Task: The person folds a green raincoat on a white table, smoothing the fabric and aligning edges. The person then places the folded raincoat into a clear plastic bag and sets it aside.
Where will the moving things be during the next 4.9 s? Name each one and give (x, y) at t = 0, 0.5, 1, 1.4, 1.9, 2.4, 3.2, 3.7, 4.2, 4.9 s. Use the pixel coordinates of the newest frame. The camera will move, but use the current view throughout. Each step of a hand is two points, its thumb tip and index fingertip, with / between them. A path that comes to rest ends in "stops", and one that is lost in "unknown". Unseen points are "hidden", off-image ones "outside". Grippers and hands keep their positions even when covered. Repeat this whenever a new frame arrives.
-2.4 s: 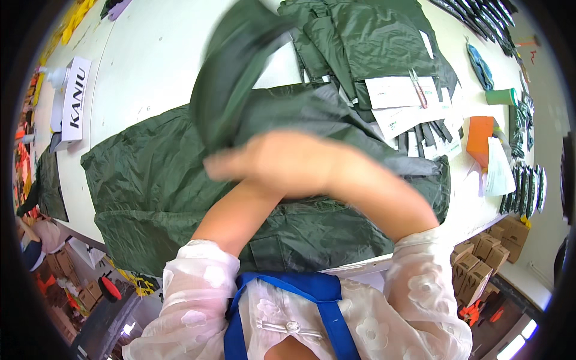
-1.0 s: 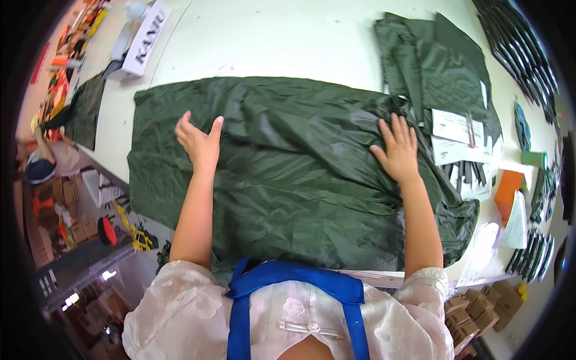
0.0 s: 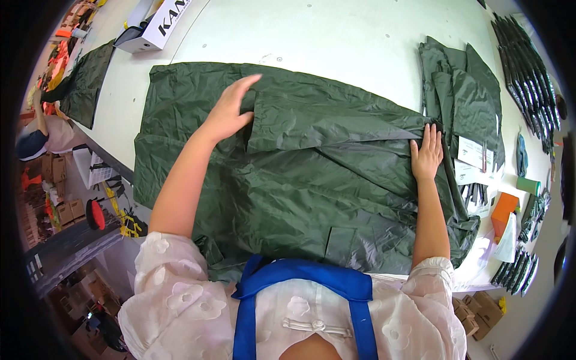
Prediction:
green raincoat: (297, 171) (303, 169) (298, 162) (299, 166) (285, 219) (331, 227) (334, 214) (326, 207) (314, 202) (301, 191)
left hand: (246, 110)/(260, 97) (229, 76)/(239, 84) (239, 86)/(229, 61) (264, 83)/(269, 64) (204, 212)/(203, 210) (270, 228)/(271, 205) (276, 212)/(279, 189) (280, 216)/(283, 191) (361, 207)/(368, 190) (367, 176)/(373, 164)
right hand: (413, 140)/(429, 124) (434, 132)/(437, 117) (428, 121)/(430, 117) (434, 127)/(430, 116) (429, 264)/(430, 261) (440, 239)/(446, 230) (419, 223)/(421, 206) (389, 182)/(380, 166) (375, 168)/(371, 167) (395, 184)/(404, 178)

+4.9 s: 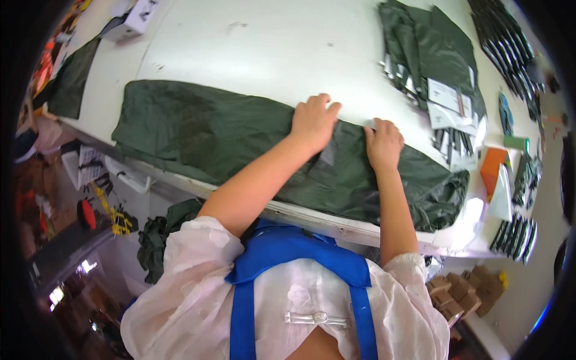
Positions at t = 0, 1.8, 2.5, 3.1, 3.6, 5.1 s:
green raincoat: (270, 139) (189, 123) (193, 119) (218, 125) (205, 126) (372, 174)
left hand: (334, 117)/(338, 105) (129, 124)/(133, 123) (132, 123)/(134, 116) (169, 140)/(165, 123) (181, 158)/(166, 139) (307, 155)/(305, 133)
right hand: (366, 128)/(375, 123) (153, 150)/(145, 136) (148, 147)/(140, 130) (174, 95)/(185, 87) (156, 119)/(147, 111) (445, 215)/(454, 216)

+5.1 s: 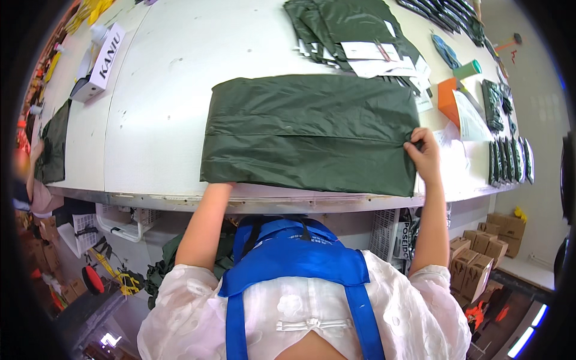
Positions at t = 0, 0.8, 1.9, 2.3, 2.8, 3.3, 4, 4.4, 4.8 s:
green raincoat: (311, 135) (319, 143) (315, 146) (316, 143) (378, 149) (374, 147) (337, 140) (333, 148) (331, 161)
left hand: (250, 143)/(246, 128) (267, 179)/(263, 162) (265, 159)/(267, 132) (239, 128)/(236, 117) (349, 195)/(364, 161) (328, 182)/(335, 159) (319, 166)/(306, 151) (307, 164)/(315, 164) (326, 186)/(317, 176)
right hand: (406, 146)/(414, 142) (398, 157)/(404, 149) (377, 138)/(391, 125) (327, 140)/(332, 127) (376, 153)/(361, 141) (421, 173)/(412, 171) (394, 135)/(388, 133) (374, 144)/(362, 147) (365, 160)/(359, 144)

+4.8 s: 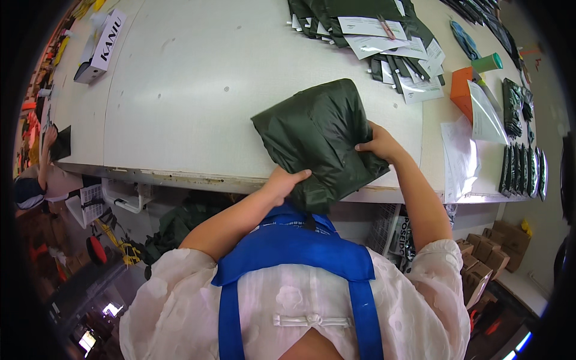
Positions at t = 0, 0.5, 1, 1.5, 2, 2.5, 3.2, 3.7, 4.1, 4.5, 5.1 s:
green raincoat: (320, 144) (306, 137) (292, 180) (324, 160) (332, 147) (313, 98) (323, 96) (307, 103) (271, 151) (305, 124) (281, 152)
green pouch with white label: hidden hidden hidden (299, 9) (262, 30) (219, 112) (235, 101) (240, 90) (239, 75) (235, 66) (246, 71)
left hand: (310, 171)/(305, 159) (322, 171)/(327, 170) (269, 164)/(273, 152) (297, 27)/(291, 31) (238, 63)/(237, 63) (227, 170)/(214, 153) (265, 163)/(259, 139) (238, 127)/(242, 116) (234, 109)/(239, 99) (245, 121)/(248, 113) (228, 127)/(259, 128)
right hand: (356, 146)/(354, 128) (326, 177)/(335, 129) (331, 202)/(326, 161) (353, 200)/(358, 163) (360, 181)/(367, 148) (333, 115)/(332, 102) (330, 119)/(314, 112) (319, 124)/(315, 111) (315, 158)/(303, 127) (326, 135)/(332, 106) (324, 163)/(315, 144)

